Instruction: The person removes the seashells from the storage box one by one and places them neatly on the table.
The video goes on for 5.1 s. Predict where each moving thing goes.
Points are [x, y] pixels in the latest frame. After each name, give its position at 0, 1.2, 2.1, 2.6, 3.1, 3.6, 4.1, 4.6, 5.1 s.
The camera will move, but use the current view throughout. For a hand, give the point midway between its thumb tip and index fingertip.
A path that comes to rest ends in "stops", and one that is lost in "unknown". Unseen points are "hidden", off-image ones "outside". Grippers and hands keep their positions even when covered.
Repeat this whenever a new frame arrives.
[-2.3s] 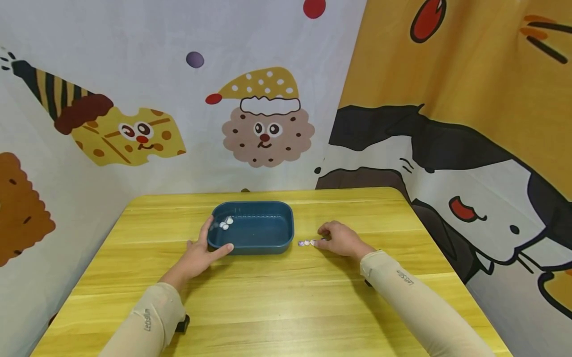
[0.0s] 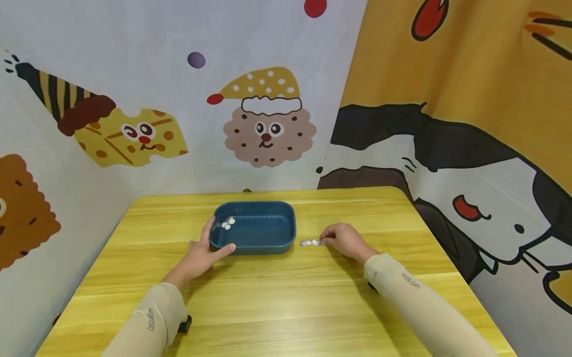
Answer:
small white seashell: [227, 227] [227, 227] [252, 228] [331, 238] stops
right hand: [323, 242] [236, 231] [254, 230] [333, 239] [334, 243] [330, 242] [326, 240] stops

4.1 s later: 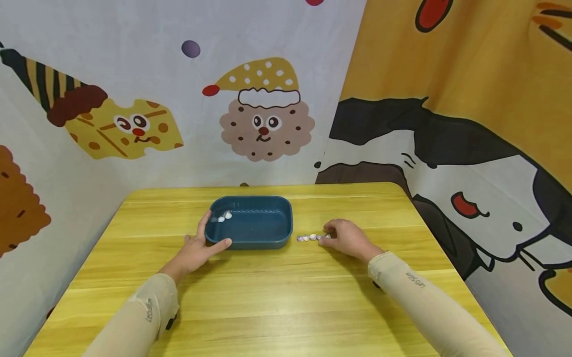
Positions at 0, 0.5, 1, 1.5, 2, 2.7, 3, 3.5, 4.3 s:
right hand: [323, 236] [323, 234] [324, 234] [326, 234] [325, 235] [329, 239] [329, 237] [268, 200] [223, 225]

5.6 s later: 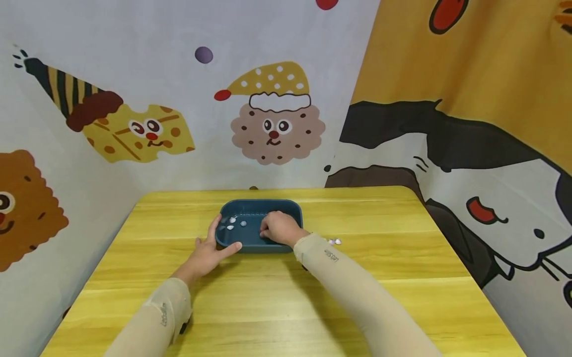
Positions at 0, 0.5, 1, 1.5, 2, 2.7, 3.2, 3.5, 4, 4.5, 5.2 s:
small pale seashell: [263, 233] [263, 232] [262, 233] [262, 227] [273, 218] [348, 234] [346, 239] stops
right hand: [261, 236] [262, 234] [260, 233] [261, 227] [274, 219] [352, 232] [348, 238] [348, 239] [346, 240] [350, 231] [267, 224]

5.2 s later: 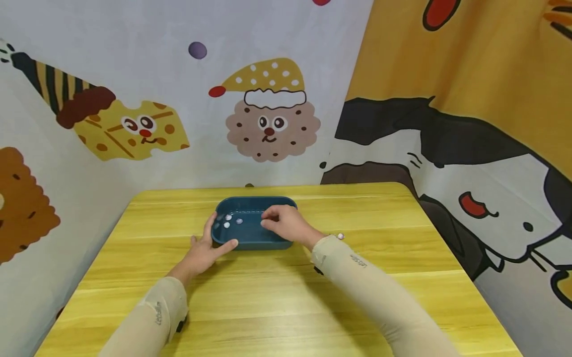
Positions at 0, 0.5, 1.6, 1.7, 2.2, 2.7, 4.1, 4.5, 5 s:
small purple-grey seashell: [240, 220] [240, 220] [248, 224] [250, 224] [261, 217] [332, 213] [347, 232] stops
right hand: [263, 221] [236, 224] [247, 225] [248, 225] [262, 218] [333, 213] [351, 232] [350, 235] [352, 229]

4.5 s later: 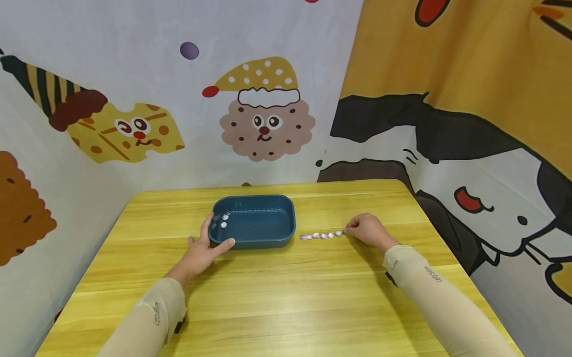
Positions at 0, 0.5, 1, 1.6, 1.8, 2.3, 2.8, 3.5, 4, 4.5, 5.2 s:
small round white seashell: [223, 225] [223, 225] [223, 225] [223, 225] [223, 225] [223, 225] [223, 225] [238, 226] [247, 227] [253, 227] [261, 229]
right hand: [347, 233] [348, 227] [303, 215] [277, 222] [267, 223] [256, 220] [239, 231] [220, 232] [245, 229] [252, 228] [261, 231]

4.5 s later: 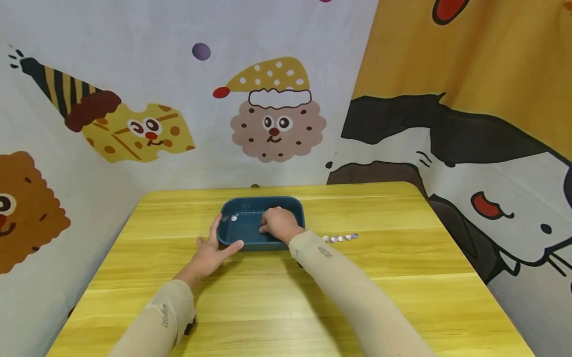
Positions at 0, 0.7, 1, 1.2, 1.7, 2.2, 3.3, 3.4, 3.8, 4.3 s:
small round white seashell: [262, 229] [270, 231] [278, 219] [290, 214] [338, 213] [352, 220] [357, 231] stops
right hand: [261, 230] [269, 233] [275, 219] [287, 213] [338, 211] [352, 220] [357, 232] [357, 232] [357, 231] [343, 209]

